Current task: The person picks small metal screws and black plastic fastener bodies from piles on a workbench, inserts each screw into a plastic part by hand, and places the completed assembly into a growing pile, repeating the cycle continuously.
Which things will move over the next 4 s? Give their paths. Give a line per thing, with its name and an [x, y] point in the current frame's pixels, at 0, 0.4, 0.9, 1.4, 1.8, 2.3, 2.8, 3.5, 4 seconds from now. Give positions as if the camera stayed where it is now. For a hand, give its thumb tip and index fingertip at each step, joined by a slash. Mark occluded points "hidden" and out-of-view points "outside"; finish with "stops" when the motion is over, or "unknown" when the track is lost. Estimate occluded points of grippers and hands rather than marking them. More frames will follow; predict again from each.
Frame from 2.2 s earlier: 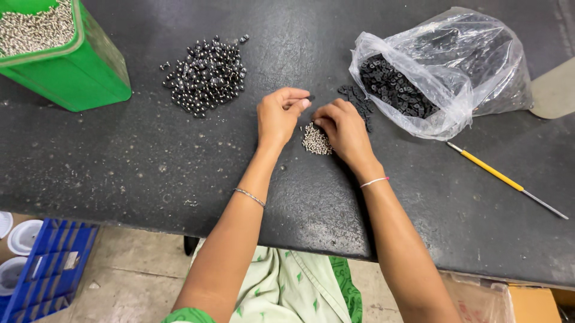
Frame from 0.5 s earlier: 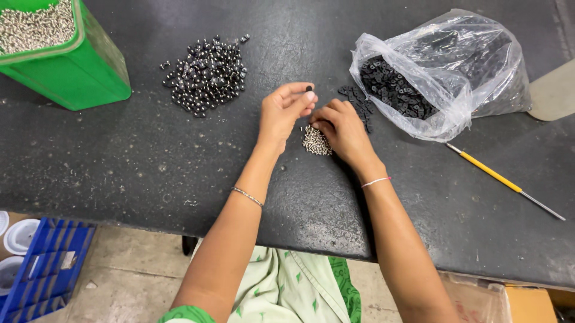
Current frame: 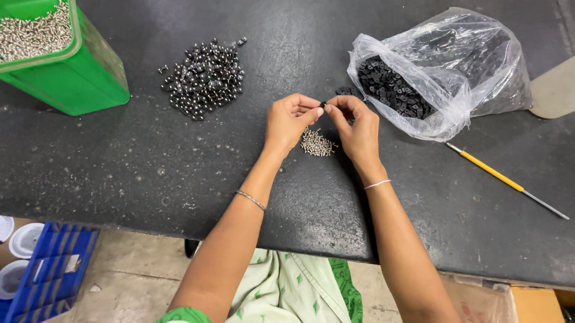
small black plastic fastener body: hidden hidden hidden [334, 110] [332, 112] [310, 124] [315, 122] [319, 112] [323, 106]
left hand: [320, 110]/[318, 104] [322, 112]/[320, 107] [310, 101]/[308, 95] [233, 79]/[216, 62] [302, 99]/[299, 84] [298, 96]/[300, 90] [303, 105]/[303, 99] [314, 113]/[316, 108] [318, 110]/[320, 102]
right hand: [329, 107]/[332, 103] [329, 108]/[333, 102] [332, 106]/[335, 96] [343, 113]/[344, 102] [335, 115]/[337, 108] [317, 127]/[313, 118] [318, 122]/[320, 117] [324, 114]/[329, 111] [325, 112]/[326, 105]

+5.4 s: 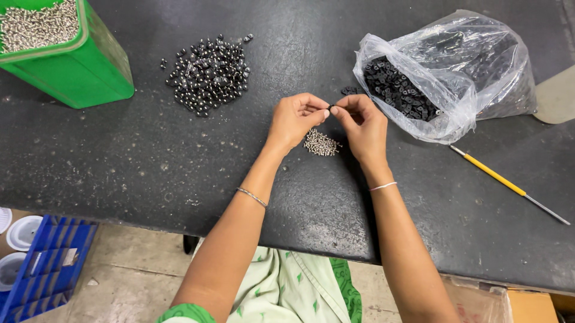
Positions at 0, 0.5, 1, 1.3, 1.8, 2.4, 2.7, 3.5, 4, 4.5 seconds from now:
small black plastic fastener body: [331, 108] [293, 80] hidden hidden hidden hidden hidden hidden hidden hidden
small black plastic fastener body: hidden hidden hidden hidden hidden hidden hidden [351, 106] [330, 105] [312, 97]
pile of assembled black fasteners with screws: [209, 75] [209, 75] [209, 75] [209, 75] [213, 79] [226, 81] [213, 73] stops
left hand: [326, 112]/[326, 107] [289, 86]/[288, 80] [239, 81]/[225, 61] [304, 46]/[280, 18] [281, 54]/[237, 32] [219, 51]/[195, 29] [265, 63]/[247, 41] [285, 77]/[287, 73] [317, 106]/[318, 95] [307, 98]/[308, 92]
right hand: [334, 109]/[339, 105] [338, 110]/[343, 96] [355, 104]/[355, 97] [363, 106]/[362, 99] [367, 111]/[366, 105] [382, 110]/[382, 105] [389, 108]/[391, 101] [354, 110]/[357, 103] [337, 109]/[340, 104] [322, 127]/[320, 120]

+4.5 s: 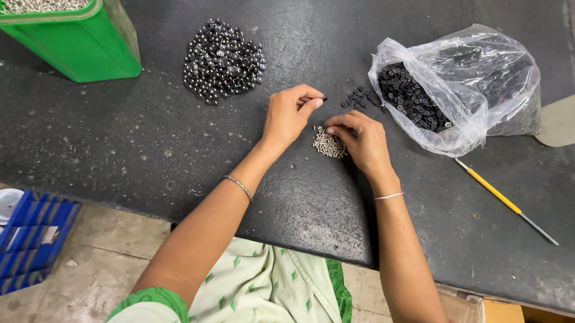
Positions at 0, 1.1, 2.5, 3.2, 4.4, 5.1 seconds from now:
small black plastic fastener body: [324, 100] [332, 108] [339, 109] [316, 87] [335, 109] [335, 116]
left hand: [319, 100]/[320, 94] [326, 108]/[327, 103] [332, 113]/[334, 106] [315, 92]/[323, 82] [331, 114]/[329, 110] [331, 117]/[330, 114]
right hand: [331, 130]/[330, 123] [345, 112]/[344, 105] [343, 113]/[343, 104] [343, 106]/[344, 106] [340, 113]/[342, 107] [340, 118]/[341, 111]

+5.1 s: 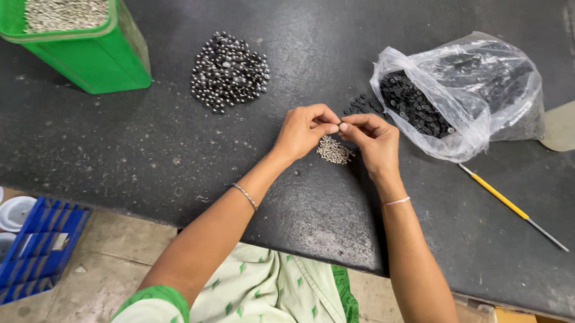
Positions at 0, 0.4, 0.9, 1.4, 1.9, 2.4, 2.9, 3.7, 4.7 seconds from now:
small black plastic fastener body: [341, 125] [242, 63] hidden hidden hidden hidden hidden hidden hidden
small black plastic fastener body: hidden hidden [347, 114] [326, 116] [319, 99] [326, 111] [334, 115] [330, 105] [334, 112]
left hand: [337, 126]/[336, 123] [241, 67]/[237, 58] [298, 96]/[300, 81] [321, 112]/[319, 108] [315, 101]/[313, 96] [324, 113]/[325, 108] [329, 117]/[329, 112] [325, 111]/[327, 104] [328, 117]/[329, 112]
right hand: [345, 126]/[346, 119] [367, 113]/[370, 107] [348, 119]/[347, 110] [327, 123]/[332, 116] [314, 136]/[318, 131] [343, 118]/[343, 111] [336, 121]/[340, 116] [340, 126]/[341, 116] [339, 115]/[343, 111]

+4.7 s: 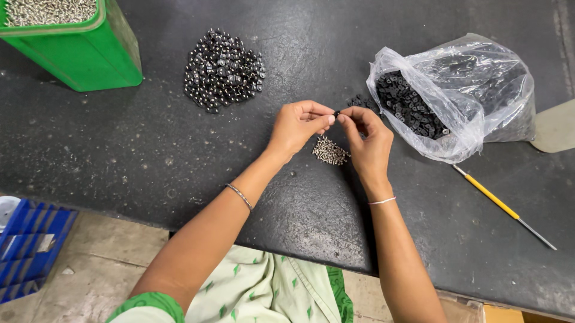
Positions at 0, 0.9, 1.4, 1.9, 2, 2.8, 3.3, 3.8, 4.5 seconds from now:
small black plastic fastener body: [337, 114] [285, 78] hidden hidden hidden hidden hidden hidden hidden
small black plastic fastener body: hidden hidden [355, 117] [346, 121] [346, 122] [328, 122] [318, 108] [324, 113] [331, 119]
left hand: [331, 119]/[332, 113] [278, 81]/[280, 76] [264, 78]/[265, 66] [287, 90]/[291, 83] [290, 92]/[294, 85] [325, 125]/[325, 115] [313, 108]/[313, 104] [318, 117]/[319, 113] [325, 123]/[326, 118]
right hand: [343, 117]/[346, 113] [371, 109]/[372, 102] [357, 123]/[356, 112] [354, 129]/[346, 117] [351, 130]/[345, 118] [339, 127]/[338, 122] [322, 136]/[318, 128] [334, 120]/[337, 116] [335, 121]/[338, 117]

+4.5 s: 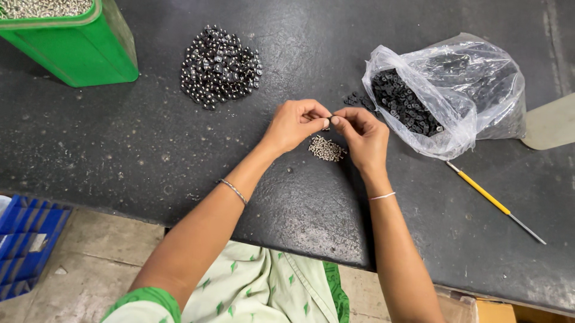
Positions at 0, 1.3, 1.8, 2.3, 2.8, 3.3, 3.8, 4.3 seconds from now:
small black plastic fastener body: [331, 118] [314, 99] [305, 87] [287, 83] [284, 81] [279, 90] stops
left hand: [325, 121]/[326, 117] [311, 105]/[313, 100] [302, 91]/[302, 84] [286, 85]/[285, 78] [283, 84]/[283, 76] [275, 97]/[274, 89] stops
right hand: [335, 119]/[337, 115] [338, 126]/[340, 124] [335, 118]/[336, 110] outside [123, 163]/[111, 133] outside/[151, 315] unknown

